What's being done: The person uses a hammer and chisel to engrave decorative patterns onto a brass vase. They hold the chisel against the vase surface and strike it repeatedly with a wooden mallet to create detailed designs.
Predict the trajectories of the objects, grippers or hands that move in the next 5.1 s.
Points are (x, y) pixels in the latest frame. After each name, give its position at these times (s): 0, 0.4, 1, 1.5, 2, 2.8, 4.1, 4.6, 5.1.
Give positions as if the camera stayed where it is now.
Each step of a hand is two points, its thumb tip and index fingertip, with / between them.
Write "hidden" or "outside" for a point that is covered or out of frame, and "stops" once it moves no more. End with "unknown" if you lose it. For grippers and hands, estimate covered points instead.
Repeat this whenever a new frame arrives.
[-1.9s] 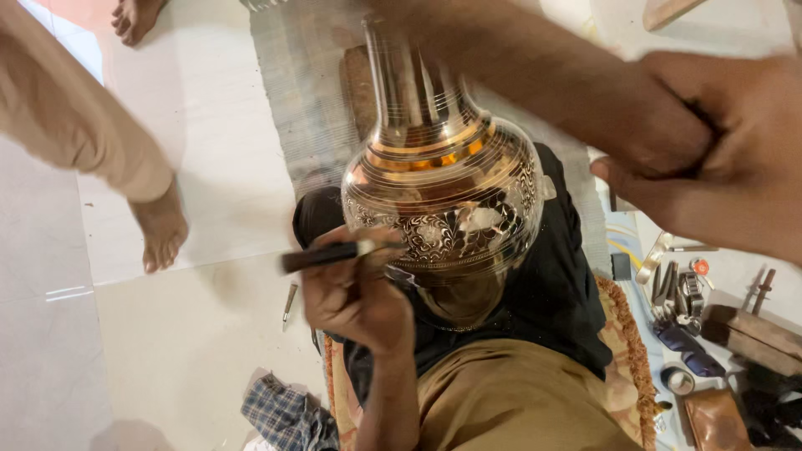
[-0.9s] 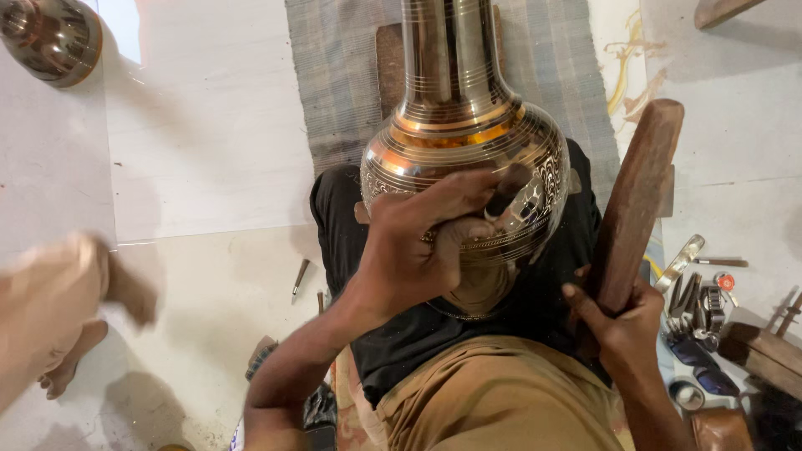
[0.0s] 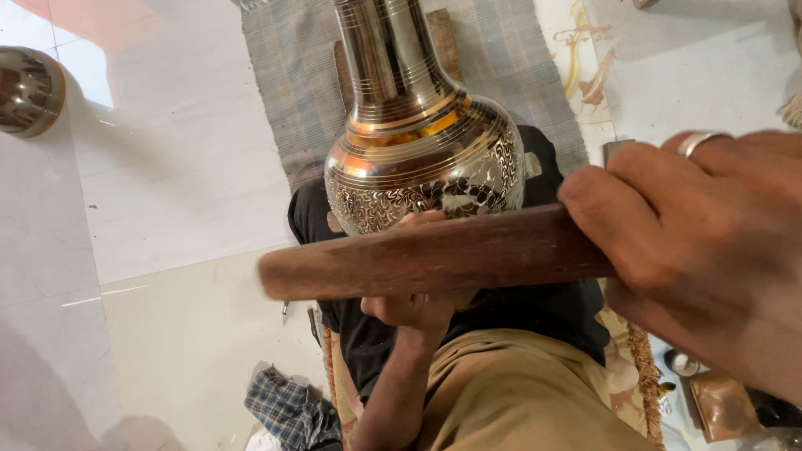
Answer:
wooden mallet stick: (457, 253) (386, 269) (360, 294) (415, 251) (432, 252) (613, 210) (625, 198) (702, 250) (649, 178)
small dark-handled engraving chisel: (422, 230) (422, 231) (421, 231) hidden hidden (518, 217) (528, 204) (525, 210) (531, 207)
left hand: (459, 238)/(430, 223) (451, 261)/(419, 227) (445, 261)/(409, 218) (447, 264)/(413, 218) (449, 265)/(433, 244) (440, 213)/(509, 187) (449, 212)/(513, 181) (460, 212)/(505, 188) (453, 198)/(512, 186)
right hand: (620, 264)/(573, 201) (593, 257)/(538, 186) (578, 260)/(530, 185) (578, 251)/(525, 174) (590, 265)/(543, 198) (565, 284)/(579, 272) (584, 279)/(597, 263) (614, 252)/(634, 239) (613, 248)/(639, 244)

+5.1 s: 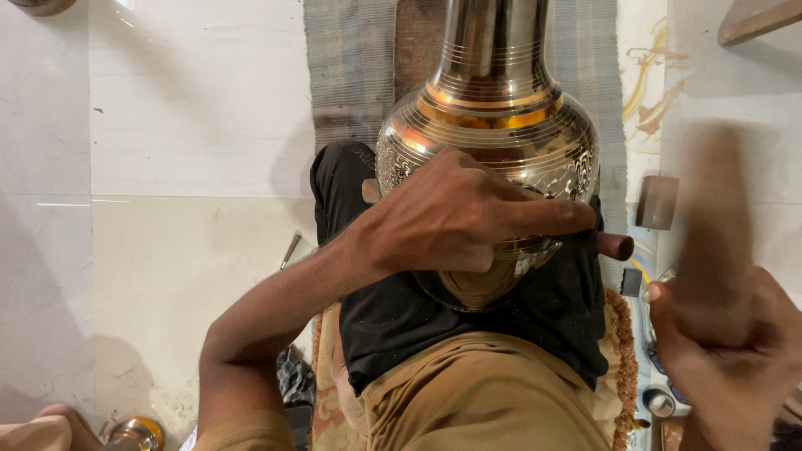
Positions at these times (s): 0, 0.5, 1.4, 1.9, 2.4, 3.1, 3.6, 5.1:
wooden mallet stick: (712, 238) (742, 322) (705, 237) (695, 296) (662, 240) (616, 242) (655, 219) (693, 272)
small dark-handled engraving chisel: (597, 243) (595, 250) (613, 236) (595, 242) (573, 231) (569, 232) (566, 232) (570, 243)
left hand: (508, 210)/(584, 216) (541, 218)/(592, 220) (508, 205)/(604, 207) (503, 211)/(593, 213) (490, 215)/(580, 215) (471, 237)/(548, 213) (478, 232)/(558, 201) (503, 220)/(577, 217)
right hand: (650, 299)/(680, 303) (643, 297)/(666, 301) (626, 306)/(638, 303) (656, 306)/(673, 305) (657, 326)/(674, 302) (660, 293)/(677, 270) (672, 313)/(683, 276) (651, 300)/(670, 282)

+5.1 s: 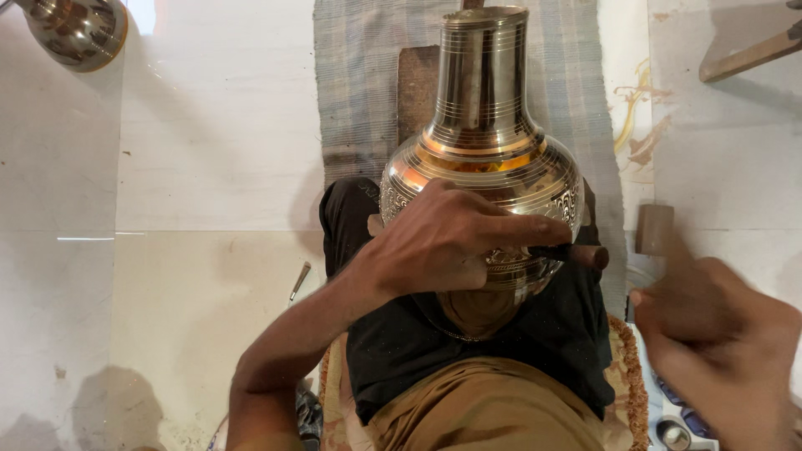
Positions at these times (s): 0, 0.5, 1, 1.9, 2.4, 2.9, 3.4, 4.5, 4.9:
wooden mallet stick: (687, 282) (773, 290) (638, 227) (660, 222) (766, 256) (722, 239) (604, 242) (741, 273) (672, 233)
small dark-handled engraving chisel: (564, 254) (575, 249) (562, 238) (548, 221) (540, 242) (544, 241) (544, 245) (560, 244) (567, 239)
left hand: (501, 235)/(569, 229) (506, 234)/(587, 225) (490, 254)/(555, 220) (469, 231)/(541, 200) (455, 246)/(542, 219) (463, 246)/(542, 219) (472, 250)/(559, 229) (491, 233)/(567, 226) (492, 228)/(563, 225)
right hand: (648, 310)/(665, 292) (674, 298)/(693, 297) (675, 313)/(690, 300) (592, 302)/(608, 288) (663, 290)/(683, 286) (656, 315)/(666, 293) (631, 309)/(643, 290) (638, 293)/(653, 292) (608, 310)/(626, 305)

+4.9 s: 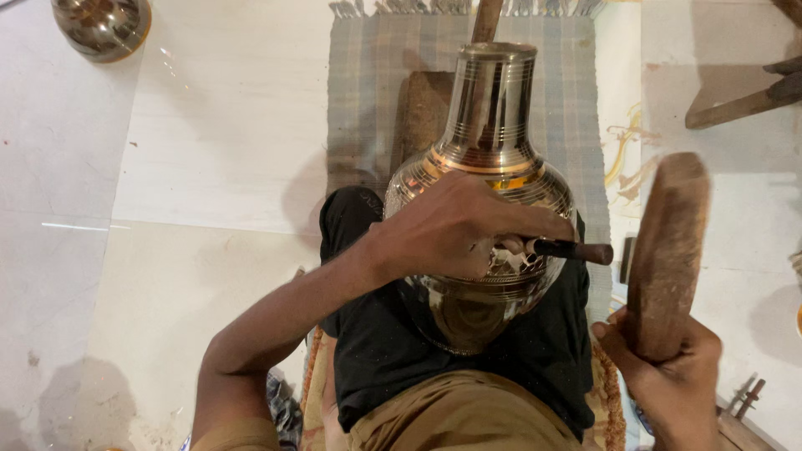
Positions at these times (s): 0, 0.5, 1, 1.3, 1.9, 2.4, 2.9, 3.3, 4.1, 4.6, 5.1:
wooden mallet stick: (664, 257) (677, 265) (754, 276) (633, 217) (643, 230) (741, 233) (630, 238) (607, 237) (638, 211) (595, 210) (590, 216)
small dark-handled engraving chisel: (566, 251) (565, 246) (541, 238) (550, 230) (546, 234) (547, 236) (550, 237) (549, 241) (551, 217) (542, 216) (531, 205)
left hand: (496, 237)/(564, 237) (504, 243)/(571, 232) (473, 242)/(537, 226) (482, 227)/(549, 213) (474, 225)/(548, 215) (487, 225)/(549, 219) (485, 214)/(558, 220) (503, 218)/(568, 223) (486, 205)/(546, 202) (500, 207)/(546, 195) (484, 190)/(541, 185)
right hand: (601, 328)/(618, 323) (638, 314)/(653, 309) (661, 297)/(671, 303) (598, 296)/(614, 288) (631, 293)/(650, 276) (632, 285)/(640, 290) (617, 306)/(626, 285) (619, 309)/(630, 292) (583, 297)/(596, 292) (612, 282)/(630, 269) (636, 298)/(646, 275)

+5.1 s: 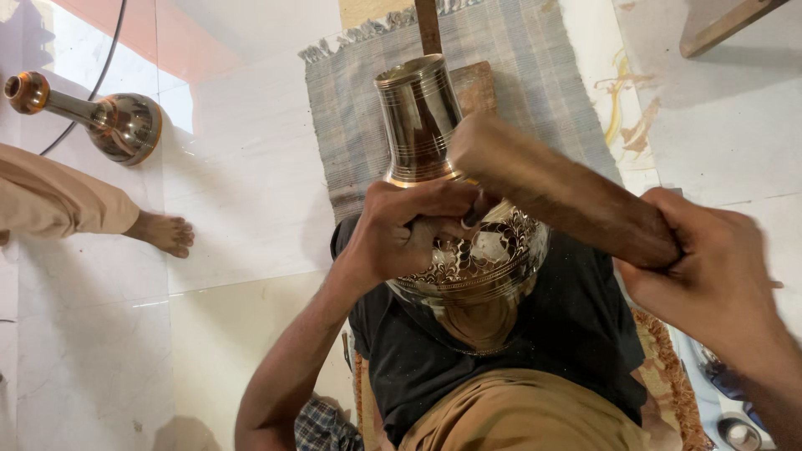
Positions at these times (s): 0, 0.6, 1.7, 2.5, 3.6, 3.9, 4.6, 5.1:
wooden mallet stick: (564, 192) (605, 179) (589, 187) (584, 202) (564, 162) (522, 189) (483, 192) (475, 107)
small dark-handled engraving chisel: (479, 208) (506, 210) (510, 219) (498, 210) (463, 230) (471, 238) (446, 238) (459, 220)
left hand: (432, 204)/(479, 187) (436, 207)/(488, 197) (452, 211)/(507, 197) (467, 223)/(496, 201) (439, 248)/(444, 219) (445, 261)/(453, 224) (427, 252)/(429, 217) (442, 235)/(441, 210)
right hand: (634, 266)/(638, 239) (620, 252)/(623, 241) (609, 258)/(614, 234) (605, 278)/(621, 269) (664, 243)/(652, 203) (644, 207)/(617, 172) (611, 224)/(599, 185) (550, 195)/(555, 161)

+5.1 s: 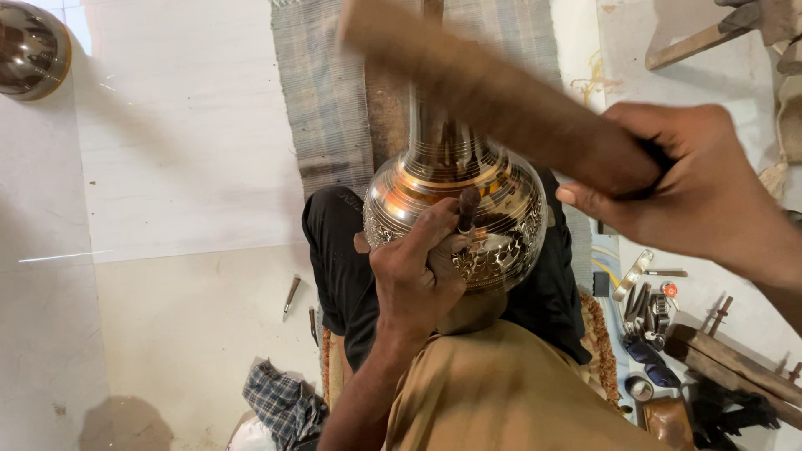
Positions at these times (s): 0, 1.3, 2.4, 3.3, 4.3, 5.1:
wooden mallet stick: (504, 98) (492, 84) (473, 158) (424, 163) (391, 116) (386, 112)
small dark-handled engraving chisel: (466, 213) (473, 205) (435, 211) (446, 216) (439, 207) (441, 205)
left hand: (446, 226)/(450, 201) (440, 240)/(454, 196) (433, 231)/(439, 197) (436, 230)/(432, 198) (425, 238)/(425, 196) (423, 238)/(427, 194)
right hand: (567, 200)/(579, 168) (552, 179)/(560, 161) (576, 215)/(573, 183) (577, 190)/(557, 155) (549, 177)/(540, 137) (539, 174)/(535, 141)

